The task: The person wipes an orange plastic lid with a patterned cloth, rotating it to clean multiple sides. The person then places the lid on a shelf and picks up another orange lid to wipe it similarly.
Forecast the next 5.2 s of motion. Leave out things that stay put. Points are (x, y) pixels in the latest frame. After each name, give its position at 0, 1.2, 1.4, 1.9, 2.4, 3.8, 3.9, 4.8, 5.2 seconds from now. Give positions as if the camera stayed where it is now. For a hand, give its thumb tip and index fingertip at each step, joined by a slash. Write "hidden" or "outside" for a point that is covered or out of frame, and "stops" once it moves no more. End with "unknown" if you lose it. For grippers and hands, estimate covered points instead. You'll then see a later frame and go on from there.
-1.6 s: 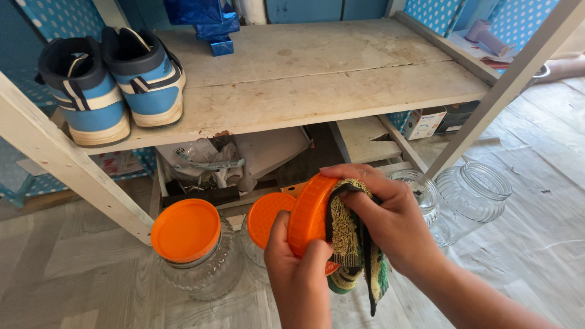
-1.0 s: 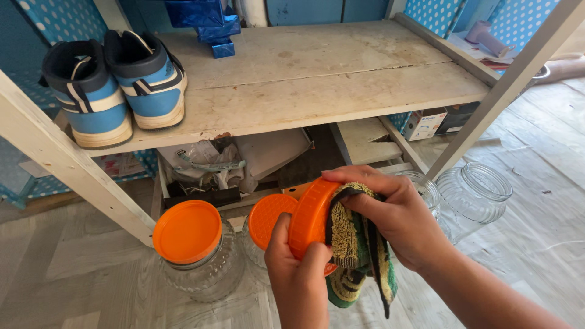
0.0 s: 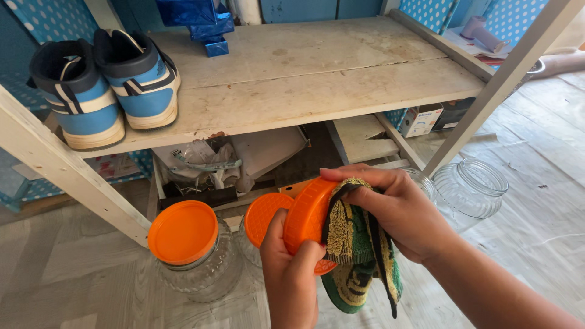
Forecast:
orange plastic lid: (312, 224) (315, 233) (315, 233) (314, 235) (314, 236) (315, 253) (312, 252) (333, 254) (312, 229)
green and yellow patterned cloth: (360, 243) (370, 251) (370, 252) (370, 254) (371, 254) (343, 250) (338, 250) (340, 224) (406, 211)
left hand: (320, 245)/(316, 224) (314, 247)/(317, 217) (312, 246)/(314, 213) (310, 248)/(313, 215) (310, 250)/(312, 218) (275, 216)/(298, 205) (273, 221)/(294, 206) (321, 205)/(333, 204) (248, 227)/(270, 198)
right hand: (347, 196)/(326, 178) (347, 201)/(329, 185) (348, 202)/(332, 185) (348, 205)/(331, 187) (347, 204)/(331, 189) (337, 222)/(308, 204) (335, 226)/(306, 204) (333, 169)/(317, 159) (424, 125)/(404, 122)

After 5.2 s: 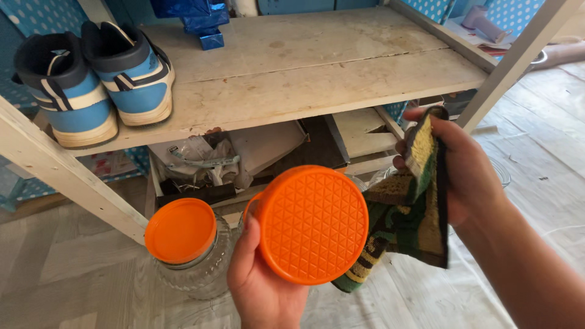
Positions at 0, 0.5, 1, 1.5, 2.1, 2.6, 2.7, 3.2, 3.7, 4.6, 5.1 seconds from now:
orange plastic lid: (312, 225) (298, 194) (336, 250) (322, 222) (318, 208) (349, 217) (351, 218) (361, 218) (337, 205) (303, 194) (300, 195)
green and yellow patterned cloth: (407, 206) (360, 267) (391, 228) (435, 210) (371, 230) (406, 221) (409, 223) (437, 228) (423, 222) (407, 241) (425, 243)
left hand: (246, 224)/(268, 194) (249, 238)/(257, 199) (296, 245)/(310, 228) (274, 247)/(290, 205) (295, 253)/(297, 210) (325, 262)/(323, 256) (327, 262)/(324, 256) (333, 270)/(330, 260) (313, 270)/(307, 228) (292, 243)/(279, 207) (287, 243)/(276, 213)
right hand: (426, 117)/(405, 114) (353, 206)/(331, 187) (360, 230)/(349, 190) (451, 162)/(431, 148) (379, 200)/(381, 167) (393, 185)/(405, 162) (394, 186)/(408, 164) (410, 188)/(426, 165) (434, 174)/(437, 165) (427, 177)/(447, 200) (422, 176)/(431, 193)

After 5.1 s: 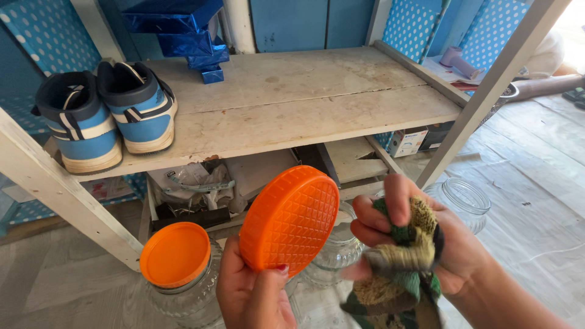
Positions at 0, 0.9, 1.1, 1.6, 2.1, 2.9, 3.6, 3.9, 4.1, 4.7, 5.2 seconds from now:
orange plastic lid: (291, 222) (293, 222) (295, 222) (312, 228) (332, 231) (344, 236) (345, 239) (343, 240) (339, 240) (326, 242) (337, 242)
green and yellow patterned cloth: (402, 267) (404, 278) (410, 279) (401, 263) (401, 257) (413, 259) (404, 255) (398, 252) (387, 243) (398, 258) (399, 260)
left hand: (278, 269)/(268, 240) (281, 274)/(273, 233) (283, 274)/(275, 234) (293, 276)/(283, 254) (314, 286)/(309, 252) (337, 292)/(336, 261) (344, 295)/(340, 260) (344, 292)/(340, 254) (343, 294)/(335, 252) (302, 277)/(297, 234) (327, 294)/(321, 259)
right hand: (396, 205)/(405, 220) (401, 223)/(399, 229) (399, 235)/(418, 253) (388, 219)/(380, 187) (387, 203)/(371, 171) (399, 204)/(377, 176) (392, 191)/(375, 176) (395, 196)/(371, 177) (394, 203)/(366, 180) (386, 193)/(367, 180) (389, 205)/(373, 181)

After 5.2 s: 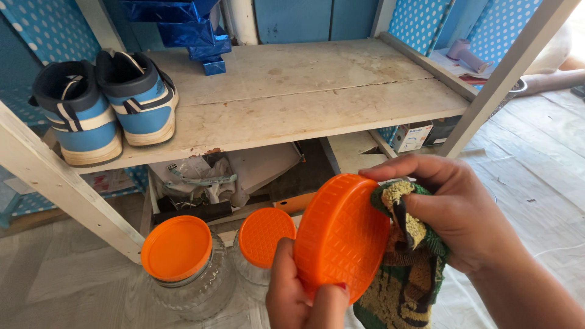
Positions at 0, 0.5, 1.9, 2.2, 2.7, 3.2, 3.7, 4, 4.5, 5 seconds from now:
green and yellow patterned cloth: (406, 256) (396, 245) (417, 248) (408, 253) (407, 255) (408, 253) (404, 247) (401, 244) (400, 244) (415, 253)
left hand: (332, 289)/(326, 254) (342, 285)/(336, 245) (305, 278)/(305, 230) (316, 276)/(314, 249) (339, 289)/(338, 247) (349, 289)/(346, 240) (355, 292)/(350, 233) (354, 291)/(345, 238) (352, 288)/(345, 235) (344, 284)/(348, 246)
right hand: (396, 201)/(381, 176) (393, 192)/(371, 175) (403, 183)/(388, 175) (397, 202)/(378, 177) (388, 196)/(373, 172) (386, 193)/(369, 171) (388, 185)/(371, 172) (387, 184)/(370, 175) (386, 181)/(367, 171) (399, 191)/(387, 175)

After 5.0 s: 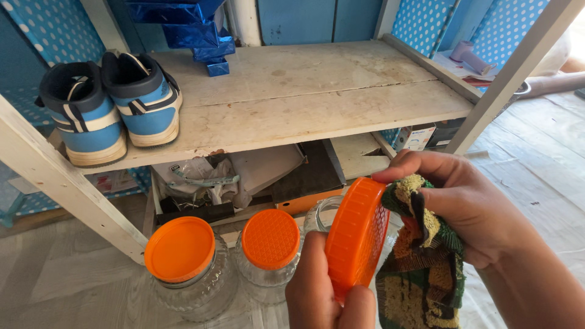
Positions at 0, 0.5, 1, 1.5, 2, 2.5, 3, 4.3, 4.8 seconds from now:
orange plastic lid: (356, 238) (351, 238) (349, 238) (346, 239) (347, 251) (344, 252) (355, 258) (344, 254) (336, 237)
green and yellow patterned cloth: (420, 256) (422, 260) (419, 260) (413, 259) (431, 258) (422, 263) (416, 257) (390, 233) (385, 257)
left hand: (348, 286)/(353, 248) (332, 281)/(334, 253) (340, 275)/(335, 232) (336, 278)/(331, 230) (304, 280)/(310, 218) (313, 286)/(320, 235) (346, 295)/(330, 246) (326, 294)/(331, 253) (328, 291)/(331, 244)
right hand: (404, 193)/(392, 177) (405, 216)/(385, 190) (397, 209)/(377, 193) (391, 211)/(369, 196) (404, 199)/(386, 189) (408, 225)/(371, 196) (417, 220)/(380, 195) (409, 228)/(377, 199) (390, 223)/(364, 189)

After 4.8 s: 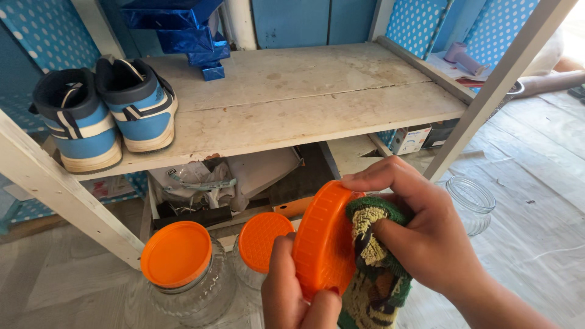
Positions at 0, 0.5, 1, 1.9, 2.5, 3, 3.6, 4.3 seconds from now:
orange plastic lid: (329, 239) (329, 233) (330, 238) (335, 245) (339, 227) (344, 233) (330, 229) (337, 233)
green and yellow patterned cloth: (378, 259) (363, 247) (411, 240) (412, 254) (384, 261) (392, 260) (367, 252) (405, 257)
left hand: (322, 293)/(325, 247) (333, 287)/(330, 242) (301, 283)/(297, 225) (309, 288)/(311, 236) (341, 286)/(328, 244) (351, 294)/(334, 243) (342, 290)/(326, 235) (323, 279)/(316, 234)
right hand: (382, 225)/(355, 192) (373, 216)/(353, 192) (398, 173)/(378, 156) (406, 218)/(366, 183) (395, 235)/(360, 166) (397, 225)/(368, 178) (377, 223)/(345, 195) (391, 208)/(360, 169)

